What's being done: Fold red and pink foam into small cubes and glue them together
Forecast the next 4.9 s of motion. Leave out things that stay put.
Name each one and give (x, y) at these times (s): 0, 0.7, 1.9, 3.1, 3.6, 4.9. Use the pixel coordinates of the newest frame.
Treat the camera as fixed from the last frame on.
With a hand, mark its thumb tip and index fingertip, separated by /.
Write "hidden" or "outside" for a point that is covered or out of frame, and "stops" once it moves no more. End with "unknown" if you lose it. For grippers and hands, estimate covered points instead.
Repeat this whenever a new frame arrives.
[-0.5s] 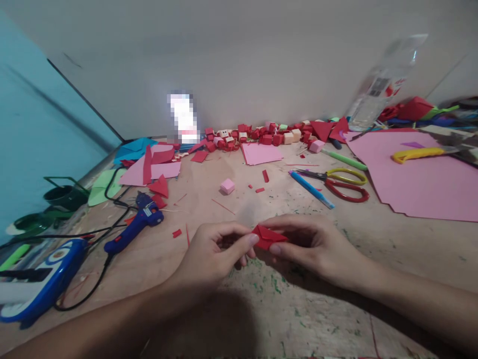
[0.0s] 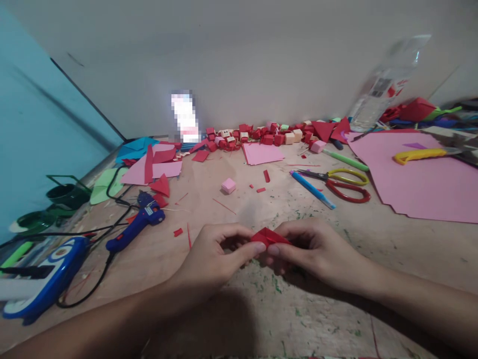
folded red paper square: (269, 238) (263, 229) (263, 232) (265, 241) (266, 235) (269, 245)
left hand: (265, 247)/(271, 248) (262, 235)/(260, 244) (267, 242)/(267, 255) (265, 249)/(263, 268) (263, 242)/(259, 256) (262, 255)/(260, 252)
right hand: (261, 247)/(268, 265) (262, 247)/(269, 254) (265, 241)/(269, 253) (263, 247)/(275, 268) (266, 239)/(267, 253) (263, 233)/(271, 255)

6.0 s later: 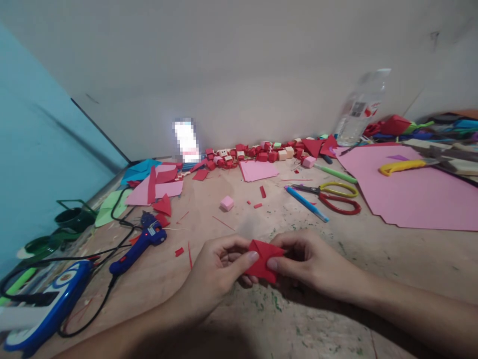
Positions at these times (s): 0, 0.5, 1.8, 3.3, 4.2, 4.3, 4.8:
folded red paper square: (264, 260) (264, 259) (269, 252) (258, 238) stops
left hand: (265, 255)/(262, 259) (263, 255)/(259, 261) (257, 267)/(268, 264) (254, 249)/(245, 250) (255, 254)/(246, 243) (253, 254)/(251, 253) (257, 252)/(247, 246)
right hand: (262, 270)/(266, 275) (259, 266)/(267, 270) (261, 247)/(269, 261) (263, 251)/(269, 258) (266, 250)/(269, 261) stops

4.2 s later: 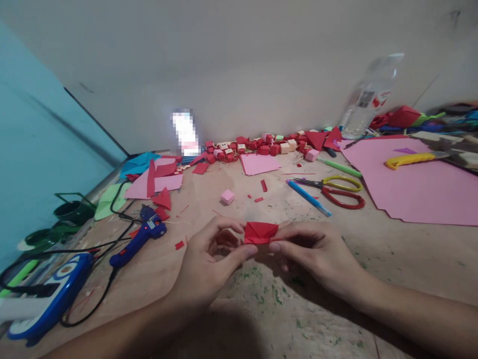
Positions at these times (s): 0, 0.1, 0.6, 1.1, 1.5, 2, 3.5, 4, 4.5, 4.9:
folded red paper square: (261, 233) (262, 232) (260, 233) (258, 232) (261, 234) (262, 236) (268, 240) (270, 251) (271, 254) (269, 256)
left hand: (256, 248)/(247, 237) (253, 248)/(252, 247) (257, 246)/(247, 240) (258, 241)/(262, 242) (258, 240)/(261, 247) (258, 239)/(265, 248) (264, 252)/(270, 258) (269, 261)/(274, 257) (264, 259)/(272, 259) (260, 257)/(268, 261)
right hand: (267, 244)/(270, 255) (268, 245)/(270, 253) (270, 243)/(270, 252) (267, 247)/(268, 247) (268, 243)/(275, 249) (259, 250)/(262, 256) (261, 248)/(265, 260) (258, 261)/(265, 276) (260, 261)/(264, 280) (261, 265)/(260, 268)

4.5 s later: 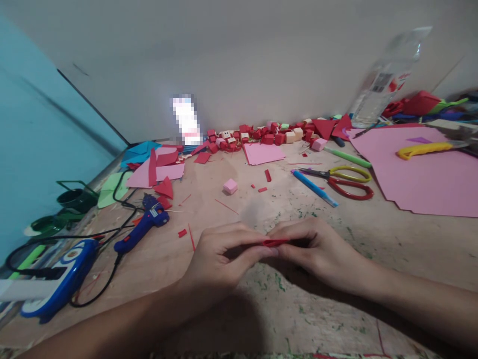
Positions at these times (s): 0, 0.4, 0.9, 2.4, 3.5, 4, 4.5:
left hand: (268, 248)/(276, 247) (263, 245)/(272, 250) (266, 246)/(272, 255) (260, 244)/(268, 244) (260, 237)/(268, 237) (259, 237)/(269, 232) (265, 240)/(268, 231)
right hand: (264, 249)/(267, 268) (264, 253)/(263, 256) (269, 246)/(268, 261) (269, 243)/(268, 254) (267, 239)/(266, 244) (268, 243)/(271, 245) (273, 239)/(267, 233)

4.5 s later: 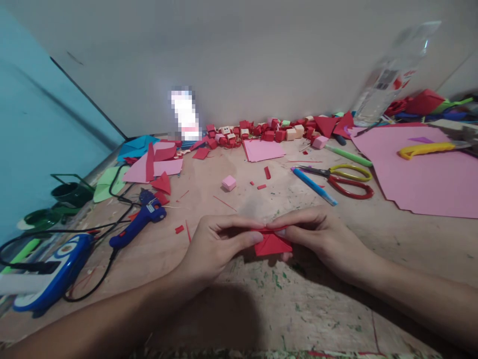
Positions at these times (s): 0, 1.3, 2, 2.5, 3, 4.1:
folded red paper square: (271, 241) (261, 241) (248, 227) (257, 237) (263, 249) (262, 271)
left hand: (263, 238)/(267, 229) (255, 226)/(260, 246) (245, 210)/(250, 230) (269, 245)/(271, 244) (263, 246)/(269, 253) (265, 259)/(269, 273)
right hand: (272, 237)/(265, 231) (263, 235)/(267, 251) (262, 243)/(267, 254) (263, 238)/(268, 258) (257, 258)/(269, 273) (266, 258)/(285, 287)

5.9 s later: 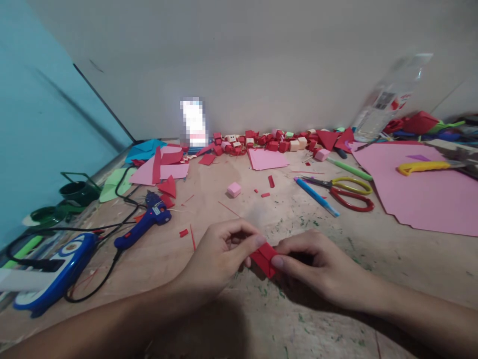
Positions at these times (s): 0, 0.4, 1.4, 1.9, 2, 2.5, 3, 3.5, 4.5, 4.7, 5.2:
folded red paper square: (264, 258) (274, 250) (269, 250) (277, 251) (278, 244) (280, 243) (279, 240) (268, 227) (271, 234) stops
left hand: (267, 240)/(264, 249) (268, 245)/(266, 251) (261, 234)/(257, 256) (263, 238)/(269, 239) (254, 237)/(267, 232) (264, 257)/(277, 256) (269, 248)/(274, 253) (262, 236)/(263, 240) (262, 236)/(268, 250) (264, 239)/(268, 254) (265, 242)/(273, 256)
right hand: (266, 261)/(282, 287) (271, 242)/(281, 262) (266, 259)/(279, 264) (269, 242)/(273, 255) (271, 236)/(274, 251) (273, 232)/(275, 246) (271, 234)/(269, 247) (277, 243)/(263, 216) (268, 249)/(260, 239) (268, 243)/(260, 243) (270, 242)/(268, 249)

